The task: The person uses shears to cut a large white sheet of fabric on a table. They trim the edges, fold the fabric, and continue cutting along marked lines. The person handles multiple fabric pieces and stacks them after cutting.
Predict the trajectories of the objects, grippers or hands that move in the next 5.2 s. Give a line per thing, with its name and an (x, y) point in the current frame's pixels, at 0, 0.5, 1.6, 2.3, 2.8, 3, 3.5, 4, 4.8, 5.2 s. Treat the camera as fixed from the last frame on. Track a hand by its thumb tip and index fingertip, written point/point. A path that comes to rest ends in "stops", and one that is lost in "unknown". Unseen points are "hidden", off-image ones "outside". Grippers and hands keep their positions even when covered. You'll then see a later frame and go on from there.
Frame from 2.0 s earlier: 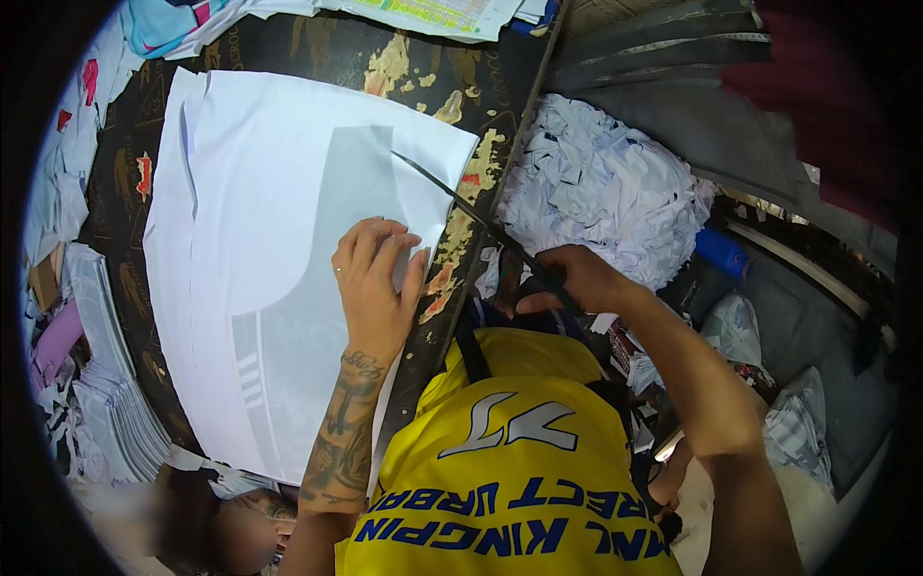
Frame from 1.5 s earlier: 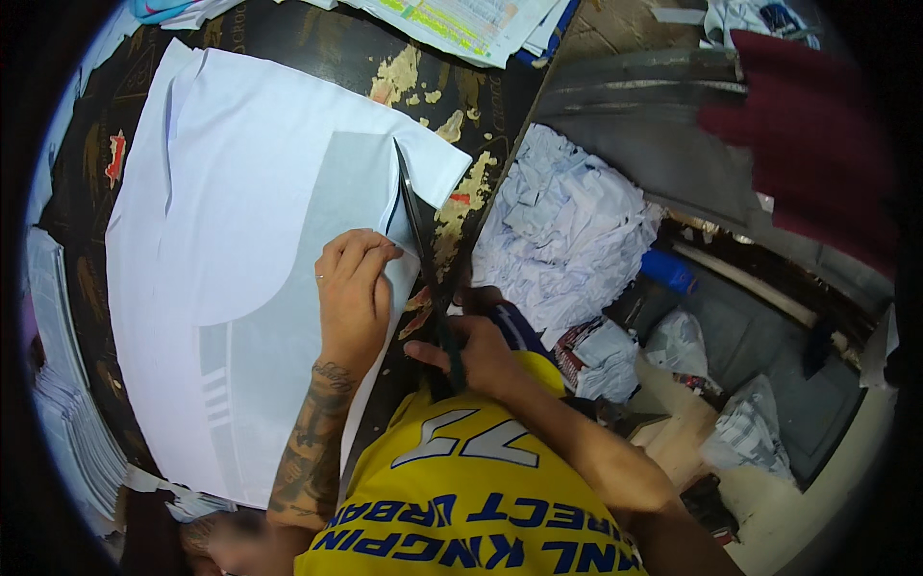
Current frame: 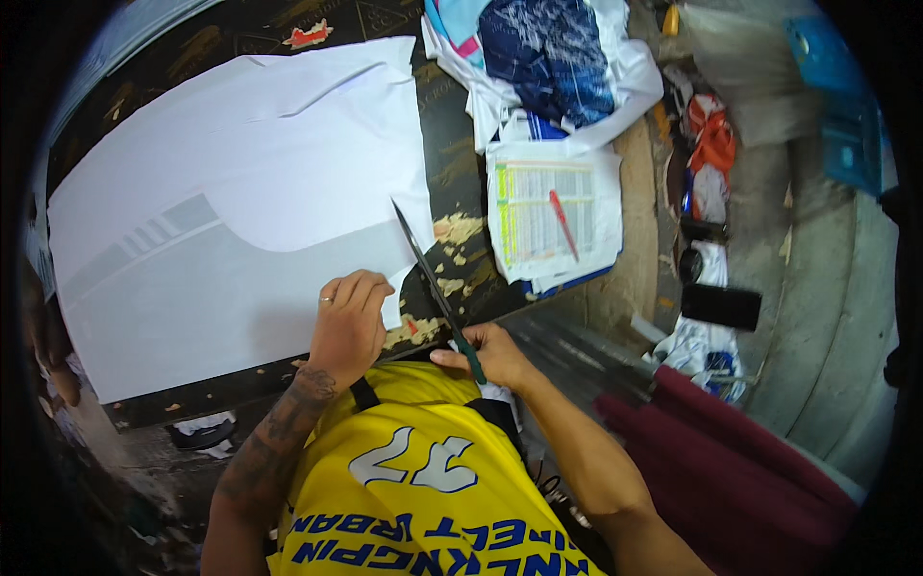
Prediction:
large dark shears: (444, 302) (486, 206) (445, 214) (418, 225) (412, 226) (400, 243) (328, 296) (273, 264) (243, 170) (207, 184)
left hand: (373, 320)/(390, 292) (428, 304)/(411, 267) (432, 305)/(419, 268) (432, 304)/(417, 268) (433, 305)/(419, 267) (371, 333)/(364, 302) (301, 369)/(306, 354) (293, 356)/(301, 334) (249, 266)/(233, 232) (262, 267)/(238, 230)
right hand: (431, 354)/(462, 366) (531, 240)/(534, 216) (491, 252)/(512, 215) (457, 271)/(481, 230) (456, 276)/(483, 235) (433, 302)/(467, 261) (316, 358)/(368, 350) (260, 328)/(297, 336) (264, 204)/(305, 157) (221, 217)/(252, 169)

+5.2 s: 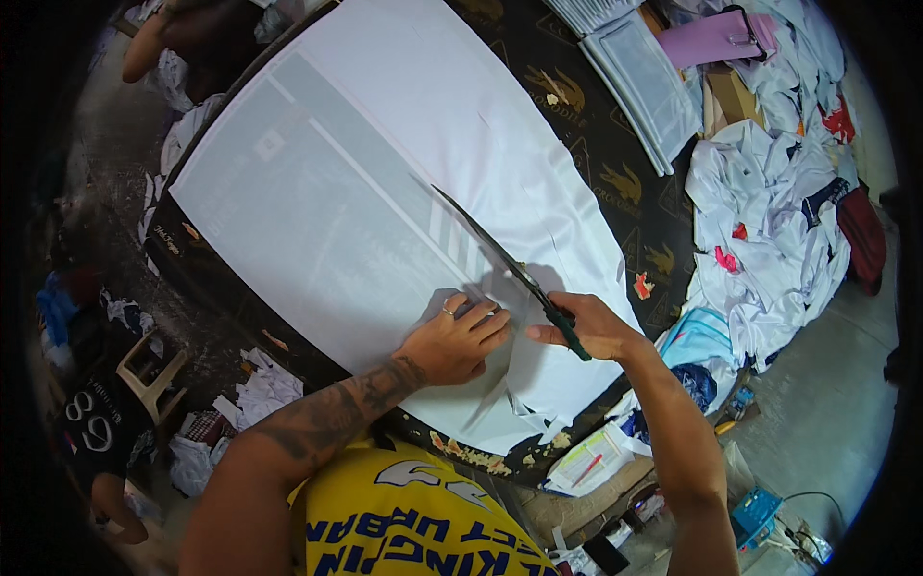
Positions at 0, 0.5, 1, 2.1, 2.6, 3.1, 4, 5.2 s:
large dark shears: (526, 281) (515, 267) (517, 267) (409, 133) (479, 199) (413, 498) (359, 450) (402, 415)
white fabric panel with grey stripes: (382, 223) (382, 223) (382, 223) (382, 223) (382, 223) (382, 223) (385, 199) (357, 205)
large white fabric offcut: hidden hidden hidden (422, 64) (422, 64) (562, 512) hidden hidden
left hand: (479, 359)/(502, 330) (480, 362)/(502, 331) (487, 363)/(506, 335) (492, 375)/(513, 342) (383, 141)/(364, 87) (513, 510)/(538, 496) (440, 412)/(447, 407) (448, 389)/(474, 382)
right hand: (524, 334)/(560, 329) (516, 326)/(553, 323) (511, 327)/(551, 325) (392, 179)/(457, 181) (448, 254)/(490, 280) (399, 492)/(388, 506) (323, 456)/(323, 460) (397, 411)/(371, 397)

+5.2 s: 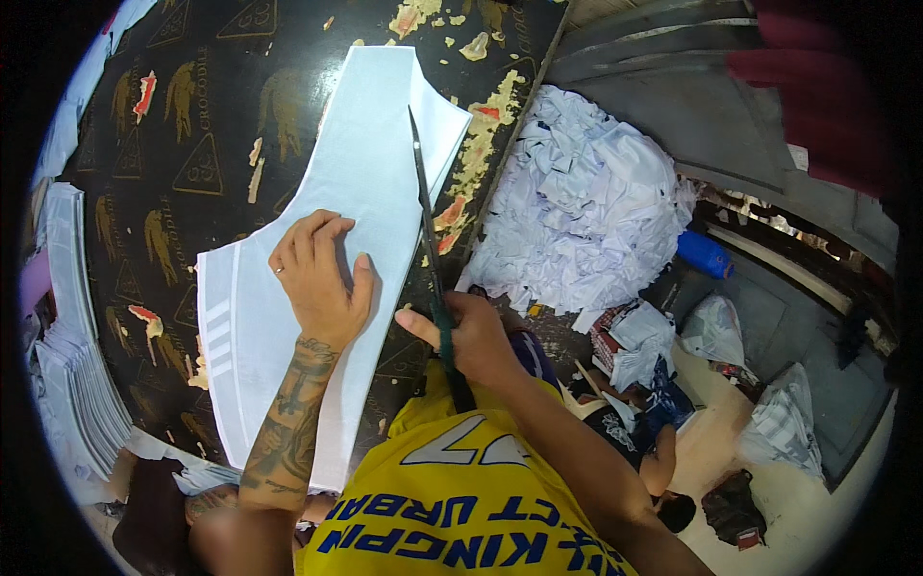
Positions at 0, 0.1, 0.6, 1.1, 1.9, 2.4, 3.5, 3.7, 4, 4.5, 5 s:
large dark shears: (436, 281) (435, 270) (422, 208) (533, 106) (376, 45) (479, 25) (520, 133) (514, 138) (518, 142) (495, 149) (458, 167)
white fabric panel with grey stripes: (325, 288) (328, 288) (325, 304) (324, 297) (309, 266) (284, 317) (307, 315) (308, 315) (314, 308) stops
left hand: (364, 257)/(345, 223) (364, 257)/(344, 223) (359, 267)/(349, 228) (438, 165)/(418, 152) (283, 399)/(267, 434) (440, 154)/(422, 149) (476, 222)/(455, 214) (473, 225)/(454, 216) (471, 228)/(455, 218) (478, 229)/(460, 215) (480, 227)/(463, 216)
right hand: (405, 324)/(424, 318) (399, 317)/(416, 321) (381, 265)/(416, 286) (514, 160)/(550, 177) (412, 71)/(436, 52) (530, 53)/(558, 35) (584, 157)/(565, 128) (581, 164)/(575, 135) (584, 173)/(597, 133) (557, 185)/(571, 148) (514, 207)/(541, 160)

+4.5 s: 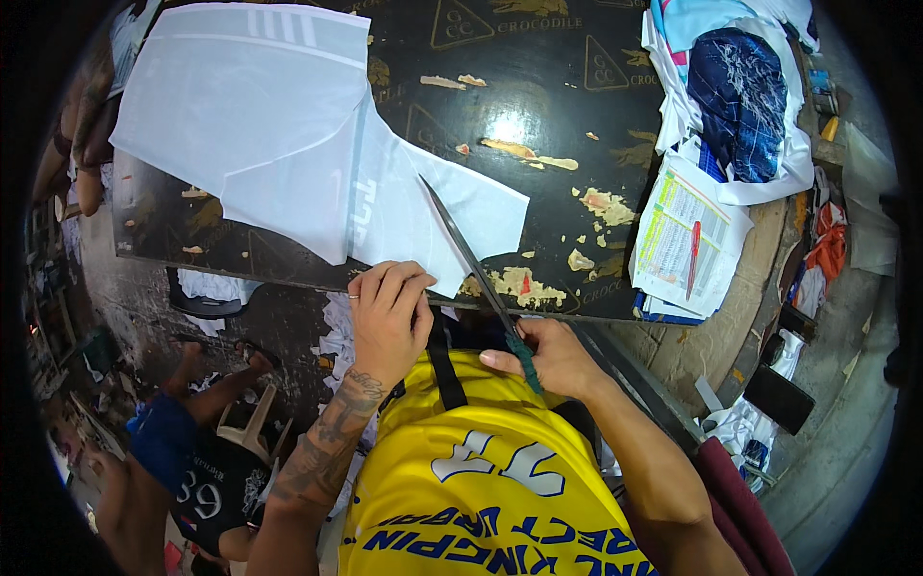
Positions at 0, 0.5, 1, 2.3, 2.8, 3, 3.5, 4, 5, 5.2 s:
large dark shears: (493, 295) (469, 262) (602, 249) (533, 280) (425, 200) (412, 197) (388, 194) (362, 154) (578, 264) (693, 270)
white fabric panel with grey stripes: (296, 151) (290, 146) (292, 135) (278, 120) (263, 121) (269, 117) (259, 119) (253, 116) (277, 114) (277, 114)
thin white fabric scrap: hidden hidden hidden hidden hidden hidden hidden (383, 123) (527, 94) hidden
left hand: (418, 300)/(429, 282) (421, 301)/(429, 284) (477, 271)/(477, 216) (309, 166)/(296, 159) (380, 190)/(382, 183) (386, 188)/(390, 184) (331, 195)/(345, 181) (327, 201)/(345, 185) (484, 86)/(480, 29) (570, 309)/(581, 289)
right hand: (481, 358)/(513, 358) (455, 330)/(497, 338) (627, 314)/(634, 305) (543, 344)/(553, 332) (430, 287)/(473, 285) (407, 280)/(454, 291) (373, 276)/(417, 296) (337, 240)/(382, 263) (529, 304)/(540, 329) (641, 302)/(656, 317)

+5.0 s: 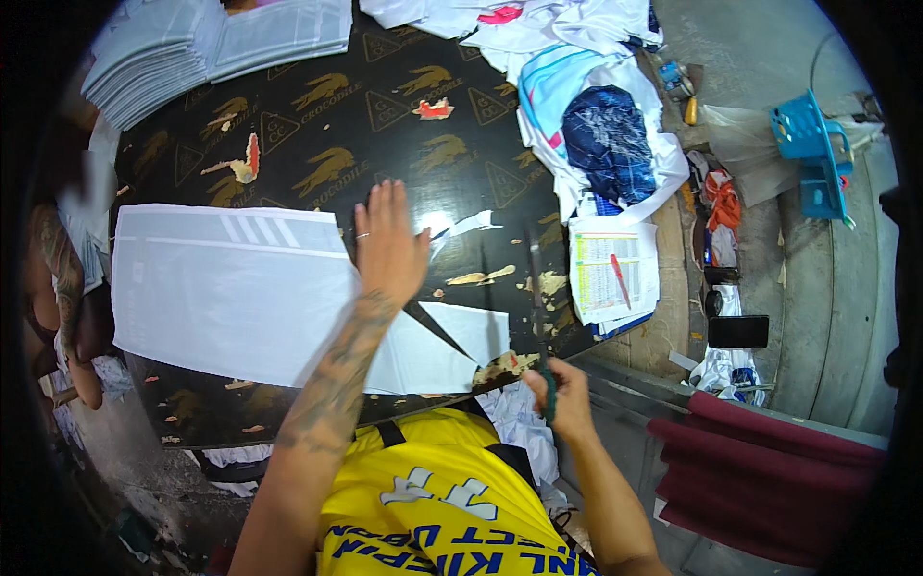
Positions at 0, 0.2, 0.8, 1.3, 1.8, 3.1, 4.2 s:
large dark shears: (541, 338) (614, 293) (605, 269) stops
white fabric panel with grey stripes: (267, 295) (267, 295) (264, 286) (254, 294) (254, 294) (252, 301) (151, 144)
small triangular white fabric piece: (473, 330) (473, 330) (466, 332) (404, 353) (246, 337) hidden hidden
left hand: (428, 235)/(410, 192) (549, 359)/(550, 342) (353, 353)/(337, 346) (403, 361)/(388, 320) (252, 352)/(245, 348) (310, 417)/(292, 414) (79, 169)/(73, 164)
right hand: (520, 372)/(535, 384) (595, 331)/(610, 335) (438, 304)/(440, 292) (405, 329)/(407, 316) (241, 283)/(233, 250) (342, 271)/(368, 268) (186, 75)/(192, 58)

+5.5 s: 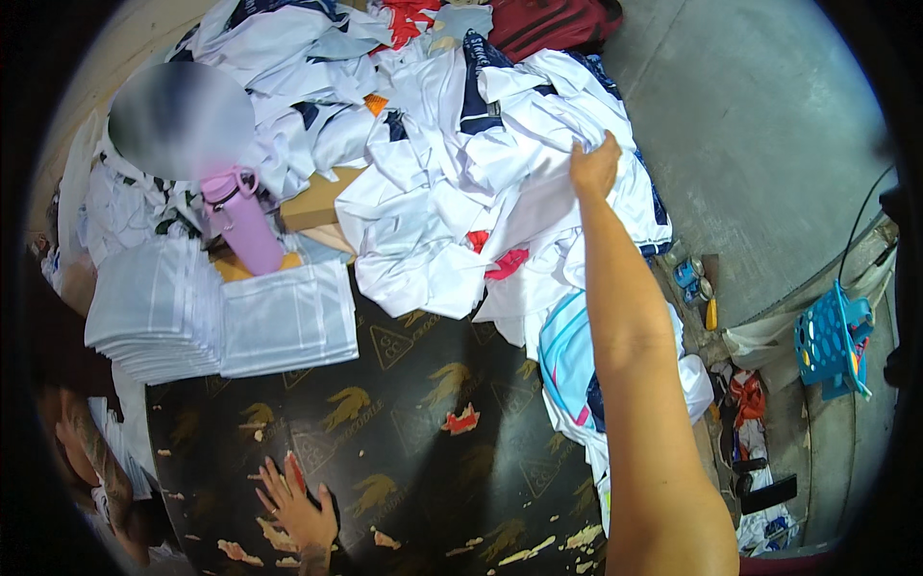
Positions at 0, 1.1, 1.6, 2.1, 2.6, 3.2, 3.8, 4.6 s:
large dark shears: (645, 474) (645, 474) (645, 474) (645, 474) (645, 474) (632, 459) outside outside
navy printed jersey fabric sheet: (541, 158) hidden outside (339, 554) (338, 525) (340, 538) (381, 575) (353, 548)
right hand: (574, 150)/(610, 139) (528, 544)/(494, 529) (580, 553)/(541, 546) outside (466, 459)/(468, 414) (636, 500)/(642, 490) outside outside

